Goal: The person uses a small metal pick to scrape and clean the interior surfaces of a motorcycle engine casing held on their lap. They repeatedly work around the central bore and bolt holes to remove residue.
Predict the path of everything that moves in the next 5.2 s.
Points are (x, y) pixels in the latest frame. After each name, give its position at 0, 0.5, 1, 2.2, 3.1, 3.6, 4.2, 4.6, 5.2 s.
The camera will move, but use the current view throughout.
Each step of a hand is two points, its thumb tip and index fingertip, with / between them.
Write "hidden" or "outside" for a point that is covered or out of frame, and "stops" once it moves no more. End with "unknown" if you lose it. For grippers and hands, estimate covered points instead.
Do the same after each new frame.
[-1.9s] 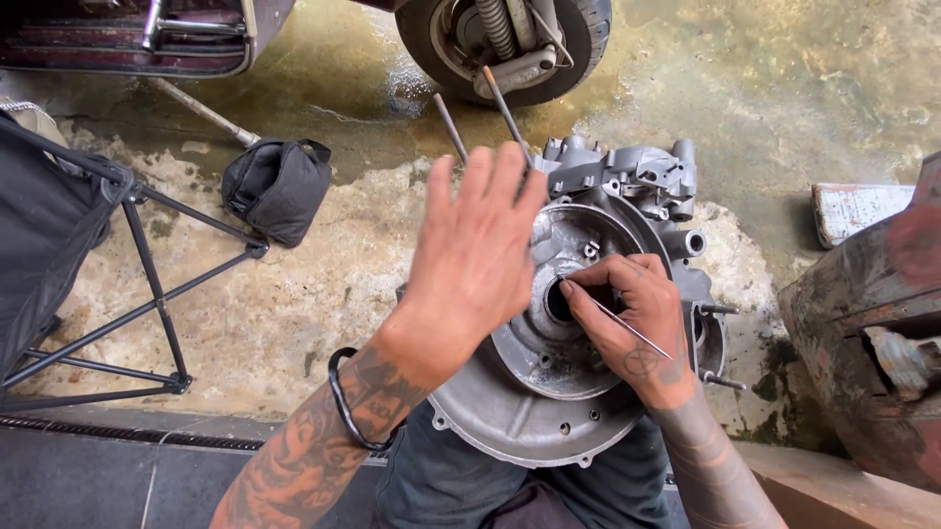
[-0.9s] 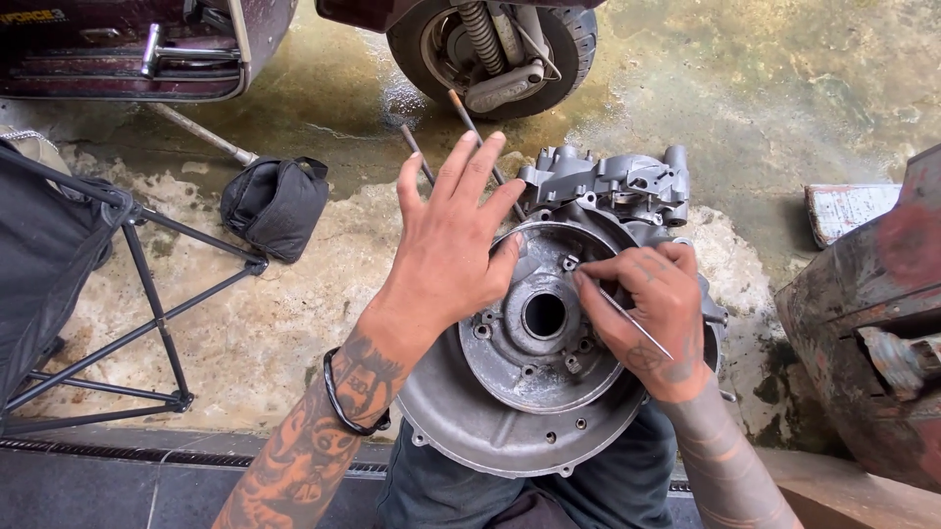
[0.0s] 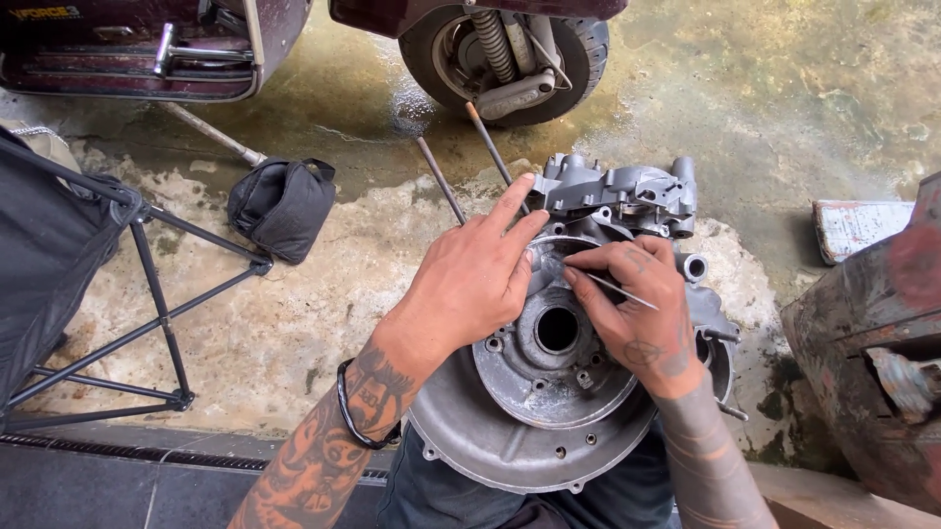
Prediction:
thin metal pick: (607, 284) (613, 282) (616, 278) (633, 274) (635, 282) (636, 283) (627, 294) (622, 298) (617, 295)
right hand: (563, 272)/(566, 257) (584, 275)/(587, 261) (582, 278)/(579, 266) (598, 273)/(600, 278) (602, 279)/(602, 284) (602, 276)/(599, 286) (589, 291)/(589, 298) (581, 298)/(582, 302) (577, 298)/(575, 295)

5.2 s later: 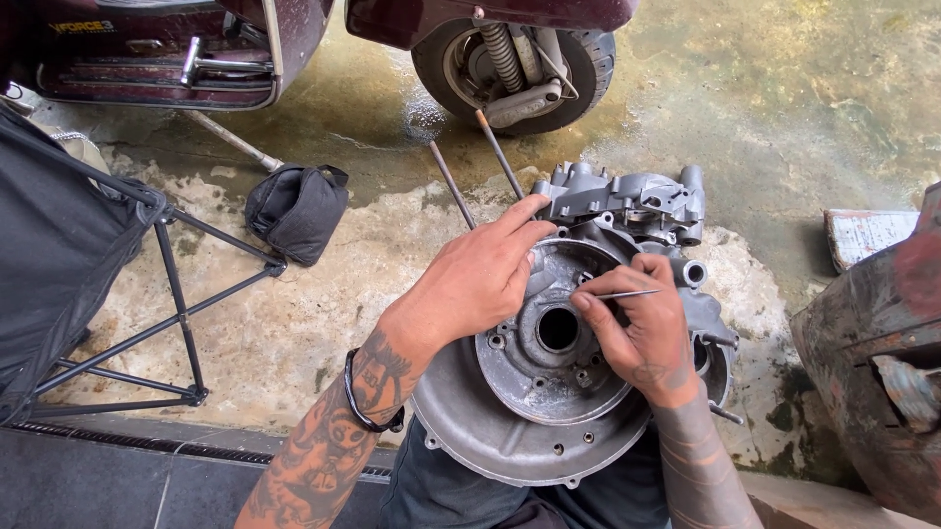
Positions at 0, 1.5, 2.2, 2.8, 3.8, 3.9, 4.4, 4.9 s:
thin metal pick: (615, 295) (557, 306) (552, 321) (545, 327) (561, 310) (557, 312) (552, 319) (558, 308)
left hand: (522, 254)/(555, 230) (458, 203)/(423, 137) stops
right hand: (575, 297)/(574, 295) (522, 306)/(520, 300) (519, 303)/(515, 300) (516, 302)/(509, 299) (523, 298)/(522, 296) (518, 304)/(515, 300) (517, 307)/(512, 300) (520, 300)/(517, 293)

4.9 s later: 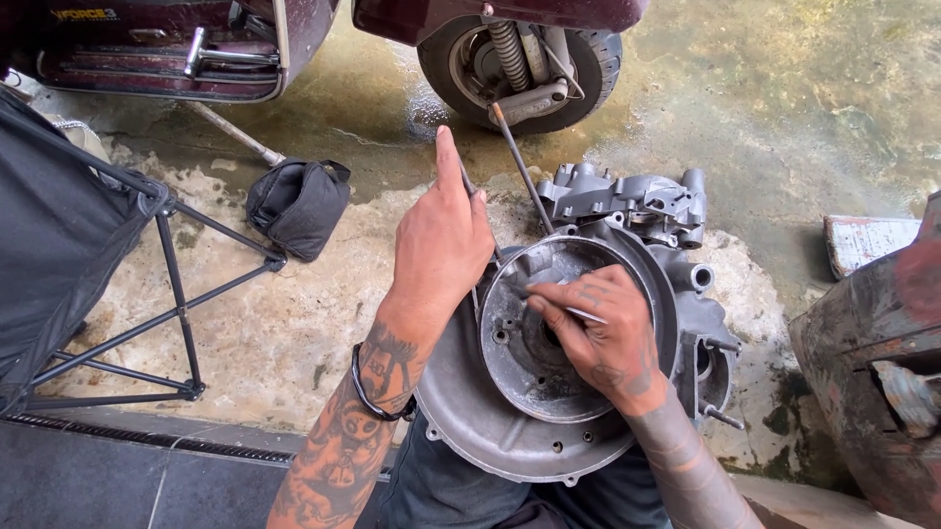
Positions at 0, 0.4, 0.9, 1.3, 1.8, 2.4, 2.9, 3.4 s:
thin metal pick: (566, 307) (558, 308) (566, 302) (546, 308) (562, 305) stops

